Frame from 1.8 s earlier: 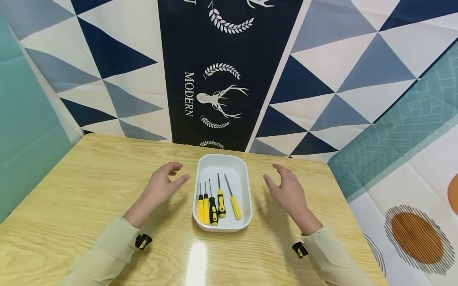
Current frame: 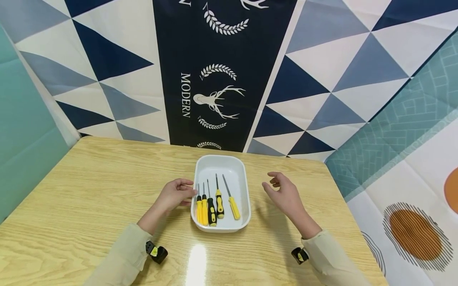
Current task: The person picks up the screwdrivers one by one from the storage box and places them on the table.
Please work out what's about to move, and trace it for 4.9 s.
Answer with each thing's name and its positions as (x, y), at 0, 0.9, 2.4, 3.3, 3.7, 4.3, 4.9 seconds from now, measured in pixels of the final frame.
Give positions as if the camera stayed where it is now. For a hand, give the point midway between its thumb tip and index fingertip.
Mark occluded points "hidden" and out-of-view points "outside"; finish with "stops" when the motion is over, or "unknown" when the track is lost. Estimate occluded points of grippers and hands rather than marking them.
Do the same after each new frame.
right hand: (273, 179) (266, 181) (247, 190) (234, 195) (230, 196) (228, 198) (222, 200)

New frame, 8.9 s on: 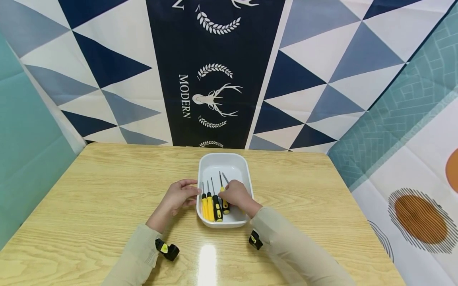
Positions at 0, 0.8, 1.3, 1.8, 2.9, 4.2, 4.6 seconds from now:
yellow and black screwdriver with yellow neck: (223, 195) (223, 195) (224, 195) (224, 194) (222, 191) (228, 186) (230, 185)
right hand: (230, 196) (230, 198) (231, 198) (231, 196) (229, 192) (234, 186) (236, 185)

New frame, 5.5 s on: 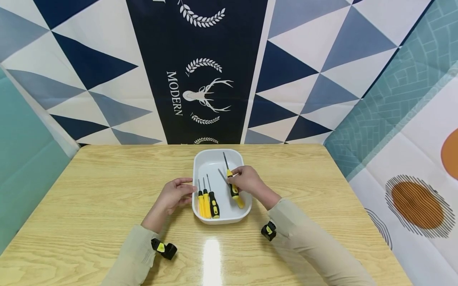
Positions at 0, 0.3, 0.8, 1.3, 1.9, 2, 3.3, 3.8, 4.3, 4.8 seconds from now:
yellow and black screwdriver with yellow neck: (230, 178) (233, 177) (233, 176) (237, 174) (240, 173) (240, 174) (249, 173) (254, 176) (258, 180) (261, 184)
right hand: (237, 178) (238, 176) (240, 175) (242, 173) (246, 172) (247, 172) (257, 171) (261, 174) (265, 178) (268, 183)

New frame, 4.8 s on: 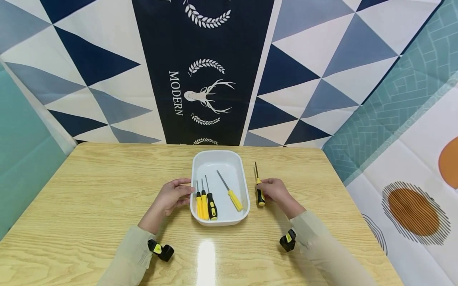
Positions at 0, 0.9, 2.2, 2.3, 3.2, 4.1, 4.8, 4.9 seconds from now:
right hand: (266, 186) (267, 188) (266, 189) (265, 189) (265, 177) (261, 177) (257, 175) (257, 175)

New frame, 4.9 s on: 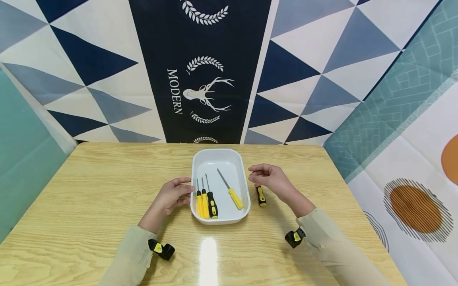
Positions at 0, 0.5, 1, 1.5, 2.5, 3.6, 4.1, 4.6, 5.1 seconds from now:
right hand: (257, 173) (252, 174) (248, 177) (240, 180) (225, 186) (205, 193) (202, 197) (205, 196) (210, 196)

